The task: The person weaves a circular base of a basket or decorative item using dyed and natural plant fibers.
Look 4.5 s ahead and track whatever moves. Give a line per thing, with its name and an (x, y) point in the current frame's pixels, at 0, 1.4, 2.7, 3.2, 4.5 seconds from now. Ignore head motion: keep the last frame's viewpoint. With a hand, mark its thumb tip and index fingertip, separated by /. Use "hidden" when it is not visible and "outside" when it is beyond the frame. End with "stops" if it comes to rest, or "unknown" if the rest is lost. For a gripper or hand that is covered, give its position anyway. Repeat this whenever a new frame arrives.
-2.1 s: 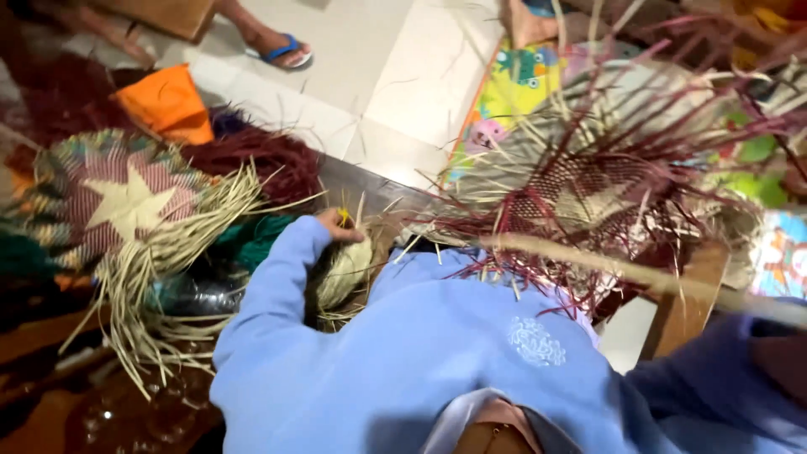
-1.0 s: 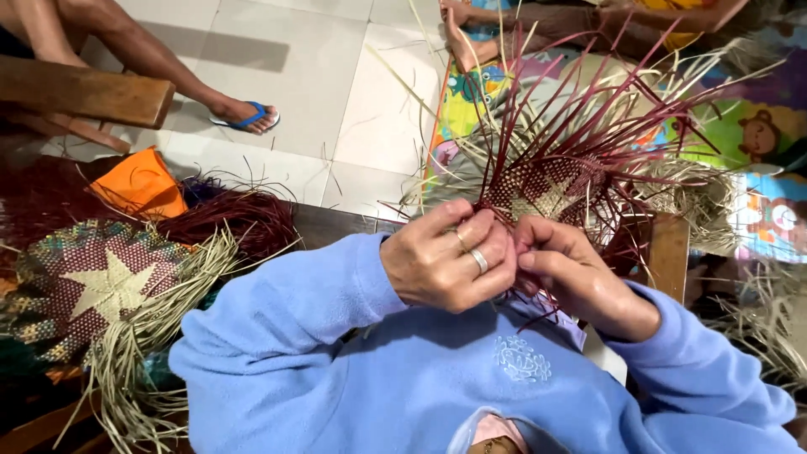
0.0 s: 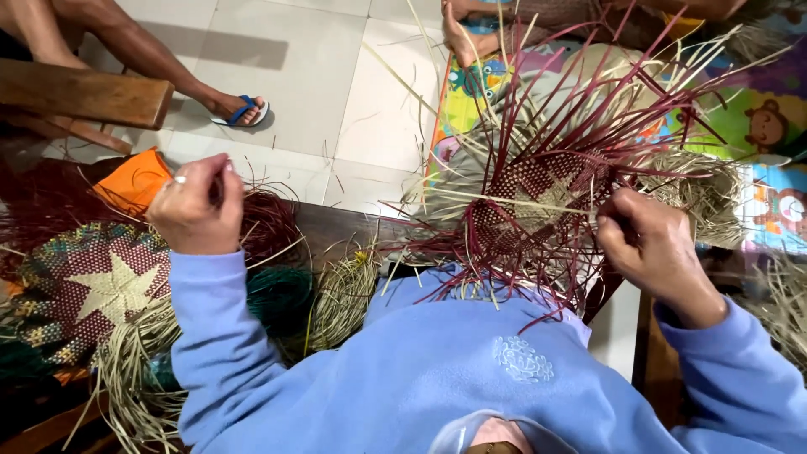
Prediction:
natural straw strand: (504, 202) (474, 303) hidden (400, 290) hidden
bundle of maroon fibers: (262, 224) (262, 224) (262, 224) (229, 234) (185, 285)
left hand: (228, 166)/(225, 166) (267, 207)/(263, 194) (300, 163)/(275, 154) (259, 228)/(236, 208) (252, 257)/(227, 239)
right hand: (607, 220)/(609, 222) (502, 299)/(493, 287) (547, 243)/(527, 261) (431, 257)/(430, 249) (250, 310)/(257, 311)

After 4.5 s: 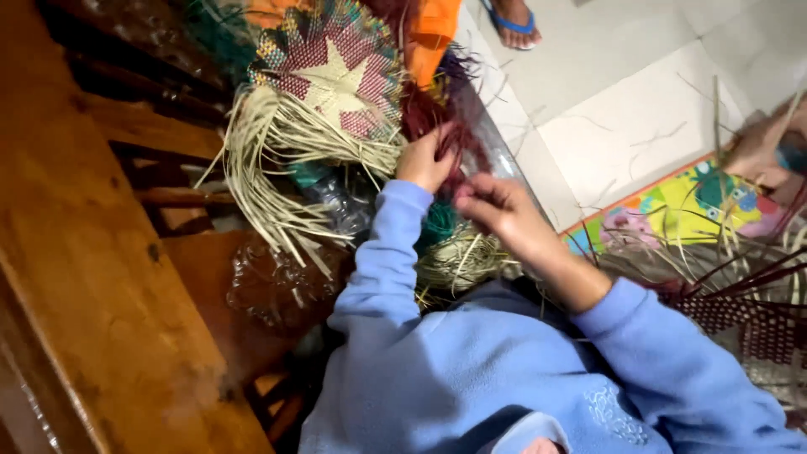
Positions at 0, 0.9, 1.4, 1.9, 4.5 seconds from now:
natural straw strand: hidden hidden (655, 404) outside outside
maroon fiber strand: (454, 174) hidden hidden outside hidden
bundle of maroon fibers: (439, 132) (466, 141) (753, 324) stops
left hand: (454, 152)/(452, 120) (461, 163)/(454, 126) (621, 238)/(642, 233) outside (756, 373)/outside

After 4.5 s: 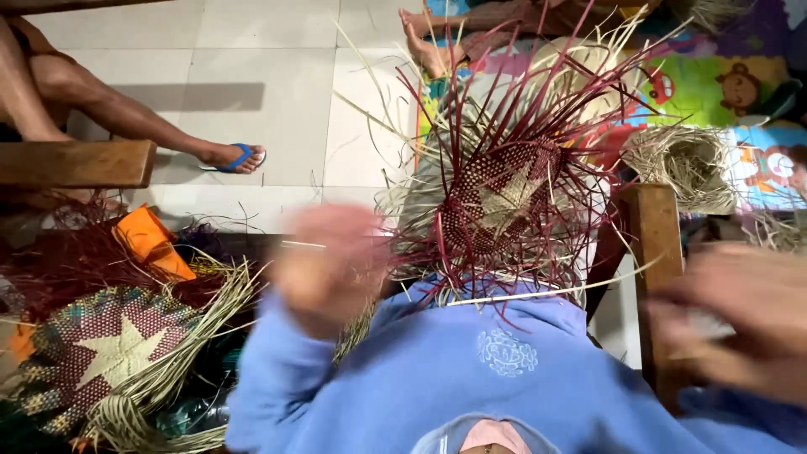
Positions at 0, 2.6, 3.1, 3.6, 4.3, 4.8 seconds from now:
natural straw strand: (542, 295) hidden (620, 274) (601, 267) hidden hidden
maroon fiber strand: hidden (541, 285) (504, 284) (517, 278) (536, 255) (545, 241)
left hand: (380, 249)/(371, 230) (419, 291)/(426, 275) (490, 295)/(487, 276) (506, 287)/(512, 279) (408, 258)/(401, 252) (488, 246)/(491, 241)

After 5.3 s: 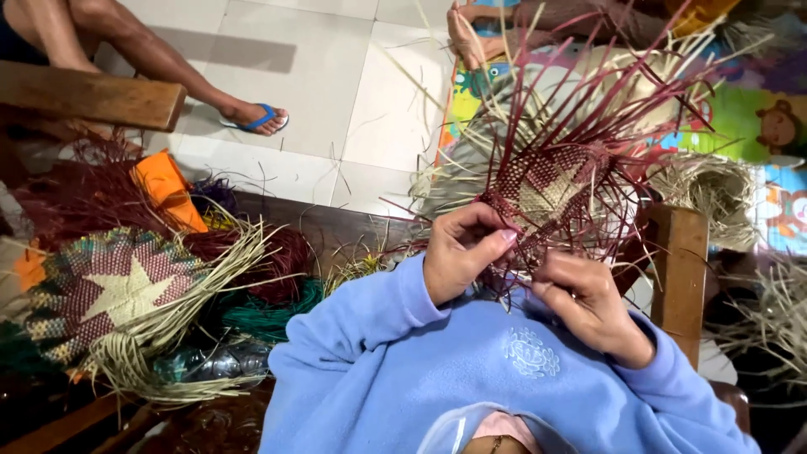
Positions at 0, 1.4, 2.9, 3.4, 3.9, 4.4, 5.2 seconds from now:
maroon fiber strand: (525, 267) hidden hidden (605, 200) (541, 208) (522, 210) (509, 200)
natural straw strand: hidden (339, 261) (316, 230) (384, 212) (481, 186) (479, 208) (492, 201)
left hand: (508, 236)/(510, 233) (335, 244)/(324, 237) unknown
right hand: (540, 286)/(542, 287) (491, 295)/(488, 290) (576, 232)/(573, 226) (628, 214)/(621, 195) (586, 220)/(583, 205) (564, 223)/(560, 192) (554, 206)/(545, 193)

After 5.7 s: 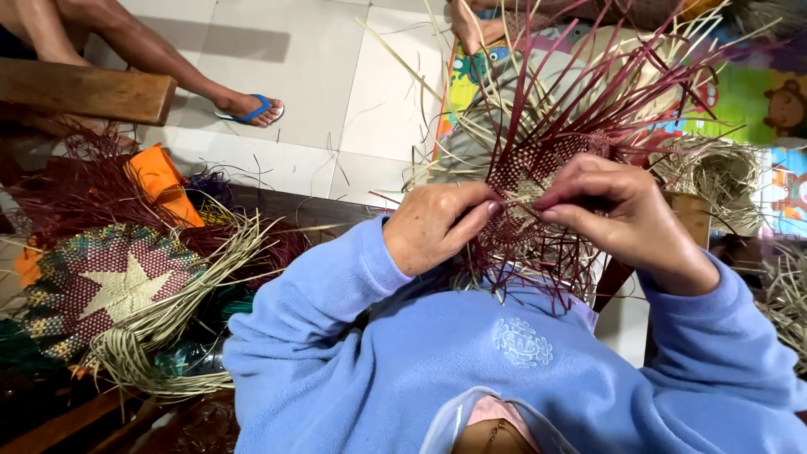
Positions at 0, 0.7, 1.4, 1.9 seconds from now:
maroon fiber strand: (520, 206) (506, 200) (500, 178) (505, 179)
natural straw strand: (514, 203) (501, 200) (493, 181) (492, 180)
left hand: (492, 210)/(493, 202) (488, 216)/(501, 197) (472, 167)/(469, 170) (475, 178)/(473, 175)
right hand: (549, 218)/(545, 206) (535, 205)/(528, 190) (534, 183)/(534, 173) (533, 185)/(531, 172)

